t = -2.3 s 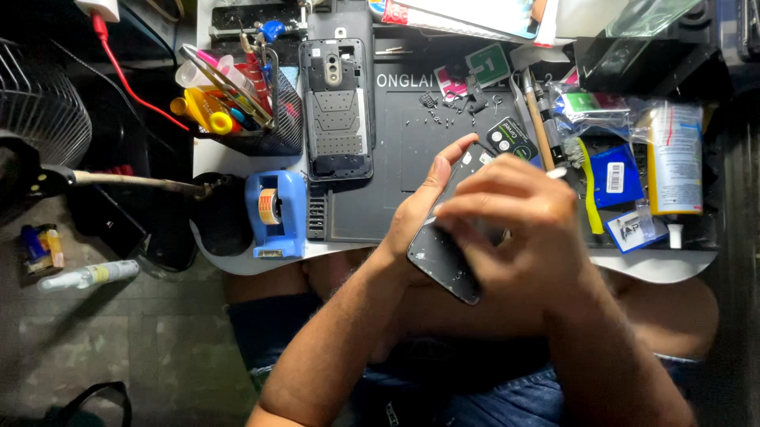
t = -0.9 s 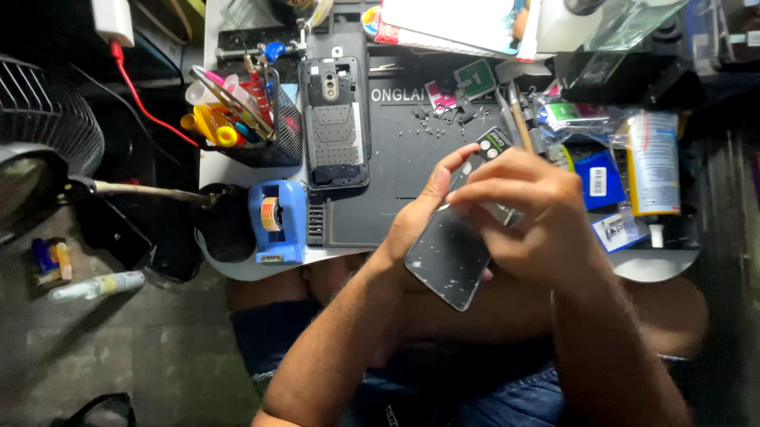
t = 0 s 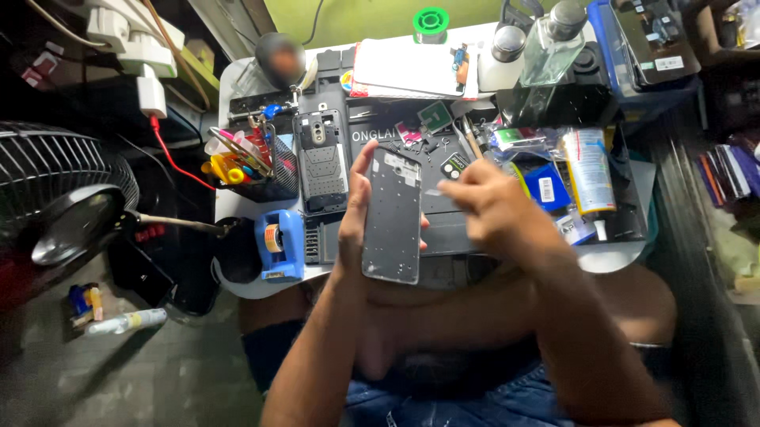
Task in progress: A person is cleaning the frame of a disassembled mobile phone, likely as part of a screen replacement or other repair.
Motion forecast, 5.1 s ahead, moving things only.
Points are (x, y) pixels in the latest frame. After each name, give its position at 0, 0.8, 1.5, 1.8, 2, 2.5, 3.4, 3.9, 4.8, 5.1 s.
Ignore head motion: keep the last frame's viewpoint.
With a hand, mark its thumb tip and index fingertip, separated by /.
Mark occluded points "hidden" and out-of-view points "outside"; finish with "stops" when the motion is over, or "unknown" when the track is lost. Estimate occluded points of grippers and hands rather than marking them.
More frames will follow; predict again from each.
black phone frame: (393, 216) (396, 213) (409, 217) (398, 239) (402, 252) (411, 235) (402, 249) (403, 226) (406, 225) (411, 225)
yellow-green cleaning brush: (520, 180) (525, 176) (409, 227) (393, 207) (370, 242) (387, 218) (373, 238) (413, 183) (434, 167) (433, 166)
thin metal scraping tool: (442, 191) (466, 211) stops
left hand: (360, 184)/(370, 146) (362, 180)/(379, 143) (380, 177)/(404, 148) (386, 192)/(409, 159) (396, 185)/(413, 159) (404, 184)/(422, 160) (414, 200)/(424, 162) (401, 192)/(417, 161) (393, 188)/(417, 163) (400, 187)/(426, 172)
right hand: (464, 210)/(441, 197) (511, 170)/(514, 159) (390, 230)/(381, 223) (381, 204)/(376, 204) (359, 240)/(356, 239) (374, 216)/(371, 217) (359, 233)/(353, 236) (395, 187)/(387, 191) (412, 171)/(411, 176) (411, 168)/(412, 174)

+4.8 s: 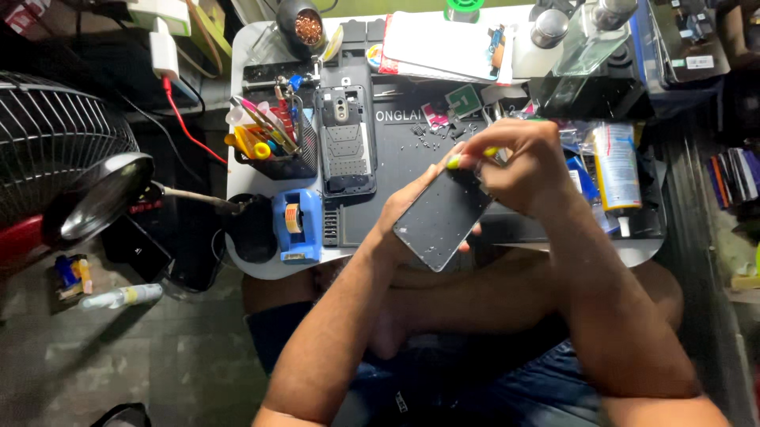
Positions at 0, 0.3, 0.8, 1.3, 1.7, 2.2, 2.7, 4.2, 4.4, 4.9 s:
black phone frame: (444, 212) (445, 213) (449, 209) (441, 221) (439, 230) (433, 229) (436, 228) (435, 220) (440, 232) (438, 225)
yellow-green cleaning brush: (481, 154) (482, 153) (527, 126) (494, 172) (460, 175) (441, 187) (447, 184) (539, 150) (485, 175) (525, 140)
left hand: (434, 173)/(460, 148) (437, 172)/(464, 158) (438, 170)/(467, 154) (430, 165)/(465, 155) (435, 176)/(473, 183) (423, 164)/(467, 174) (426, 169)/(465, 166) (433, 168)/(470, 152) (444, 181)/(481, 172) (438, 170)/(480, 160)
right hand: (462, 157)/(463, 162) (463, 154)/(466, 160) (538, 118)/(531, 119) (471, 169)/(468, 164) (450, 168)/(451, 176) (432, 183)/(433, 193) (444, 180)/(441, 189) (536, 150)/(536, 155) (477, 173)/(477, 168) (529, 136)/(525, 140)

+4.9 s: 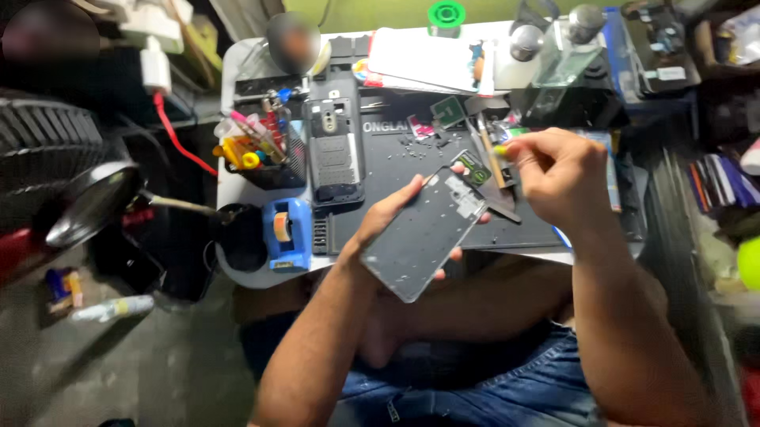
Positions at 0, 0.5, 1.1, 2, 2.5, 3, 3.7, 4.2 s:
black phone frame: (424, 234) (436, 245) (427, 231) (471, 239) (446, 223) (444, 246) (446, 256) (442, 263)
yellow-green cleaning brush: (506, 151) (496, 163) (545, 177) (529, 212) (488, 190) (440, 212) (420, 238) (416, 245)
left hand: (422, 180)/(463, 170) (429, 185)/(458, 161) (406, 177)/(434, 150) (423, 169)/(507, 212) (430, 178)/(492, 187) (431, 189)/(453, 214) (431, 193)/(448, 219) (431, 190)/(458, 216)
right hand: (509, 146)/(506, 150) (454, 156)/(459, 169) (508, 173)/(506, 158) (503, 277)/(474, 201) (503, 199)/(470, 174) (436, 211)/(441, 218) (417, 231)/(423, 244) (416, 237)/(416, 252)

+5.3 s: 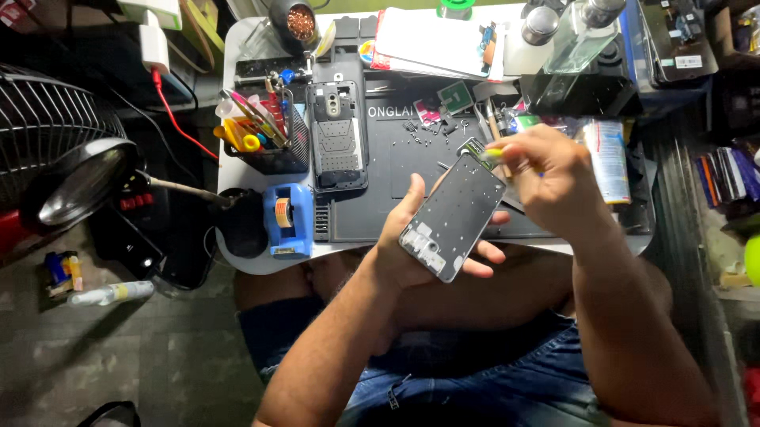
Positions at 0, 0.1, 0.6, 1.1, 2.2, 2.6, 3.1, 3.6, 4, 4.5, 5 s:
black phone frame: (454, 218) (452, 219) (450, 229) (450, 232) (445, 233) (436, 227) (428, 234) (435, 244) (449, 251) (440, 245) (427, 244)
yellow-green cleaning brush: (500, 153) (487, 167) (466, 184) (474, 183) (475, 177) (479, 146) (513, 166) (495, 160) (461, 181) (447, 178) (492, 160)
left hand: (416, 171)/(491, 183) (421, 176)/(479, 175) (419, 176)/(479, 202) (415, 183)/(474, 197) (412, 179)/(476, 188) (399, 181)/(467, 183) (385, 189)/(437, 162) (410, 186)/(451, 171) (427, 202)/(450, 191) (419, 190)/(449, 183) (410, 184)/(438, 170)
right hand: (506, 149)/(489, 151) (484, 162)/(479, 159) (459, 183)/(464, 187) (458, 184)/(459, 186) (463, 176)/(461, 180) (477, 147)/(478, 148) (472, 183)/(478, 148) (502, 153)/(482, 142) (450, 182)/(444, 168) (446, 179)/(440, 175) (497, 155)/(489, 165)

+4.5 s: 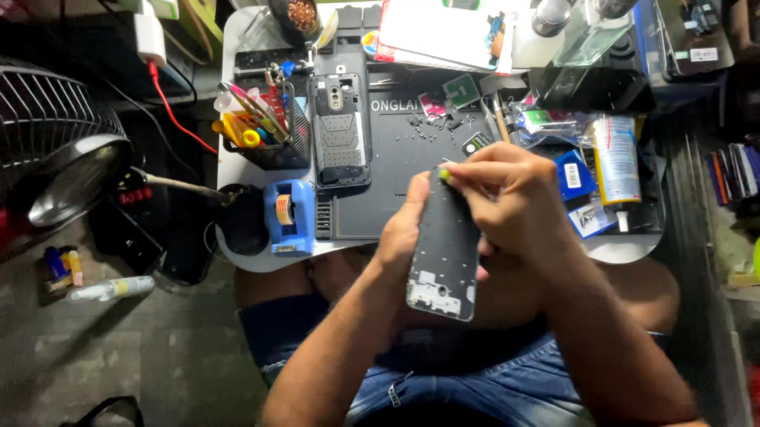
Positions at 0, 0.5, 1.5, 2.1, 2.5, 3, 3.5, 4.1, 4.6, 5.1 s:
black phone frame: (445, 244) (432, 243) (424, 233) (437, 239) (429, 239) (422, 240) (419, 223) (409, 198) (442, 201) (448, 214)
yellow-green cleaning brush: (454, 176) (500, 157) (513, 151) (463, 173) (480, 180) (524, 171) (524, 141) (524, 153) (538, 154) (513, 138)
thin metal scraping tool: (458, 167) (458, 167) (458, 167) (458, 167) (458, 167) (458, 167) (458, 167) (468, 172) (439, 141) (437, 142)
left hand: (424, 187)/(455, 181) (415, 181)/(444, 167) (408, 166)/(437, 150) (423, 179)/(449, 165) (411, 182)/(436, 168) (408, 175)/(441, 163) (363, 167)/(394, 157) (422, 187)/(394, 131) (441, 190)/(417, 144) (441, 205)/(430, 154)
right hand: (452, 177)/(447, 172) (506, 152)/(497, 162) (513, 151)/(512, 142) (464, 172)/(462, 164) (481, 181)/(481, 171) (495, 167)/(496, 149) (527, 148)/(523, 119) (465, 167)/(461, 151) (451, 149)/(442, 147) (434, 155)/(432, 154)

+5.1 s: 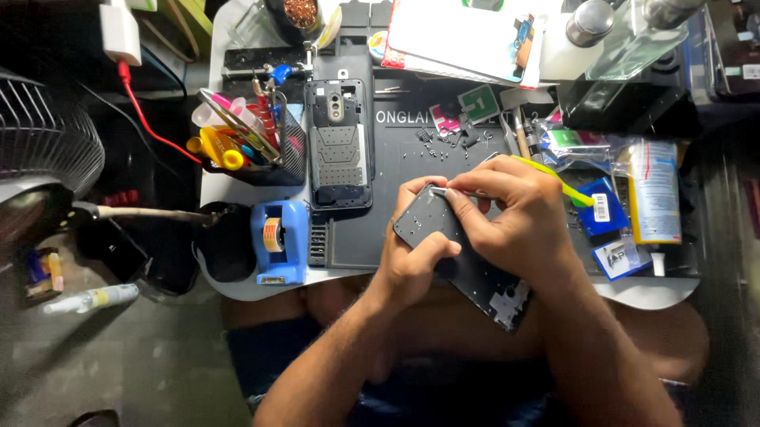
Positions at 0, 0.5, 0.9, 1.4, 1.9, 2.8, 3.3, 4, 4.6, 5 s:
left hand: (456, 248)/(446, 184) (453, 255)/(446, 188) (453, 255)/(447, 192) (451, 256)/(448, 192) (453, 262)/(450, 199) (455, 263)/(454, 196) (453, 260)/(455, 194) (455, 262)/(457, 197) (456, 253)/(451, 193) (456, 253)/(449, 201)

